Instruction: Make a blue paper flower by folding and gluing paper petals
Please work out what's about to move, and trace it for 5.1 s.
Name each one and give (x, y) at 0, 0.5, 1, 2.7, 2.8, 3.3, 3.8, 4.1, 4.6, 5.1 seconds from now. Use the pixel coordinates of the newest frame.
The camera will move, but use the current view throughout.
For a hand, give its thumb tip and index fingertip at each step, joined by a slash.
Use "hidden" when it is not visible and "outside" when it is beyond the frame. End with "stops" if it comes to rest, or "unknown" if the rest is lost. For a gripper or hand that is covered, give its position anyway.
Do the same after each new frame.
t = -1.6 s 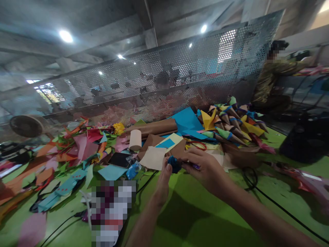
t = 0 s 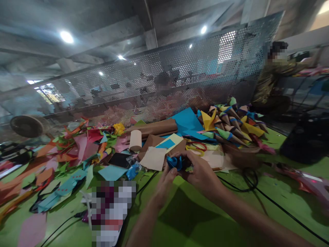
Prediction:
blue paper flower: (175, 163) (173, 161) (172, 162) (172, 161) (172, 161) (164, 166) stops
pink hot glue gun: (310, 183) (310, 183) (310, 183) hidden (256, 165) (181, 166) (173, 167) (173, 167) (178, 168) (181, 168)
right hand: (179, 170)/(175, 158) (181, 168)/(176, 154) (185, 168)/(171, 163) unknown

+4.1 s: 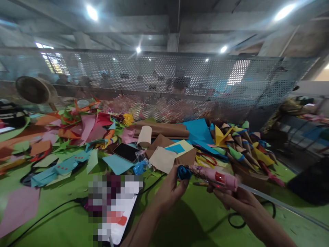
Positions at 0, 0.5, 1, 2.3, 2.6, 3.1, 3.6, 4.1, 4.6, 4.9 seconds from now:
pink hot glue gun: (218, 178) (217, 180) (217, 181) (224, 180) (279, 185) outside (327, 224) stops
right hand: (214, 188)/(212, 192) (214, 190)/(209, 180) (214, 191)/(210, 175) (216, 191)/(210, 179) (261, 195)/(249, 196) (321, 218)/(328, 232) (298, 205)/(304, 210) (203, 178)/(196, 170) (200, 180)/(193, 171) (200, 179)/(196, 175)

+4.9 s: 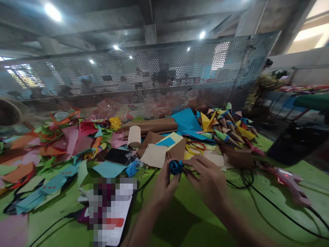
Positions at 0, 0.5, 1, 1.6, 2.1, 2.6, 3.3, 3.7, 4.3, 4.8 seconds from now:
blue paper flower: (176, 167) (175, 167) (178, 170) (180, 172) (179, 172) (179, 173) (181, 174) (180, 173) (180, 172) (175, 167)
left hand: (179, 172)/(180, 163) (179, 173)/(179, 163) (183, 176)/(182, 164) (185, 180)/(184, 164) (184, 179)/(182, 164) (184, 179)/(182, 165) (185, 179)/(183, 165) (185, 180)/(182, 164) (184, 178)/(182, 163) (178, 171)/(179, 165)

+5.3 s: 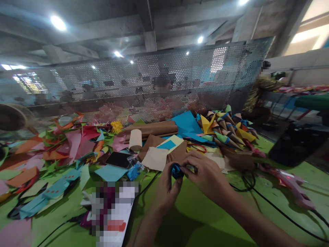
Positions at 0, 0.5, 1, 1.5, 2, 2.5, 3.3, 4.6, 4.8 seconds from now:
right hand: (182, 166)/(183, 168) (185, 167)/(185, 170) (185, 165)/(186, 168) (186, 166)/(187, 170) (186, 167)/(187, 169) (186, 166)/(187, 167) (183, 167)/(183, 168) (183, 168)/(178, 162) (183, 168)/(178, 162)

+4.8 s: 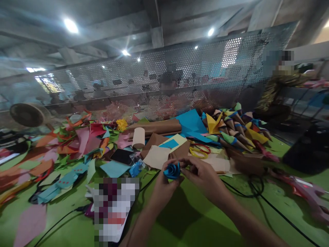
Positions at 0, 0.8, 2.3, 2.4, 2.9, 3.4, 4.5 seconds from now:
blue paper flower: (172, 171) (172, 171) (177, 177) (175, 179) (181, 183) (180, 184) (182, 189)
pink hot glue gun: (305, 189) (305, 189) (305, 189) (305, 189) (307, 192) (312, 188) (219, 186)
left hand: (183, 176)/(176, 162) (175, 177)/(173, 166) (177, 181)/(175, 171) (178, 184)/(176, 172) (182, 188)/(181, 175) (185, 187)/(181, 181) (185, 188)/(182, 186)
right hand: (182, 168)/(178, 162) (183, 167)/(179, 163) (214, 169)/(207, 164) (249, 178)/(242, 171) (304, 198)/(320, 206) (300, 206)/(293, 196) (212, 203)/(205, 190)

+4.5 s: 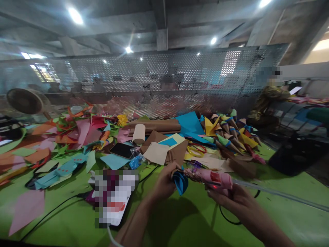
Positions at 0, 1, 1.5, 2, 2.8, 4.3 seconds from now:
left hand: (183, 180)/(180, 178) (182, 181)/(180, 179) (189, 181)/(181, 178) (192, 184)/(181, 179) (189, 181)/(181, 179) (184, 180)/(179, 177)

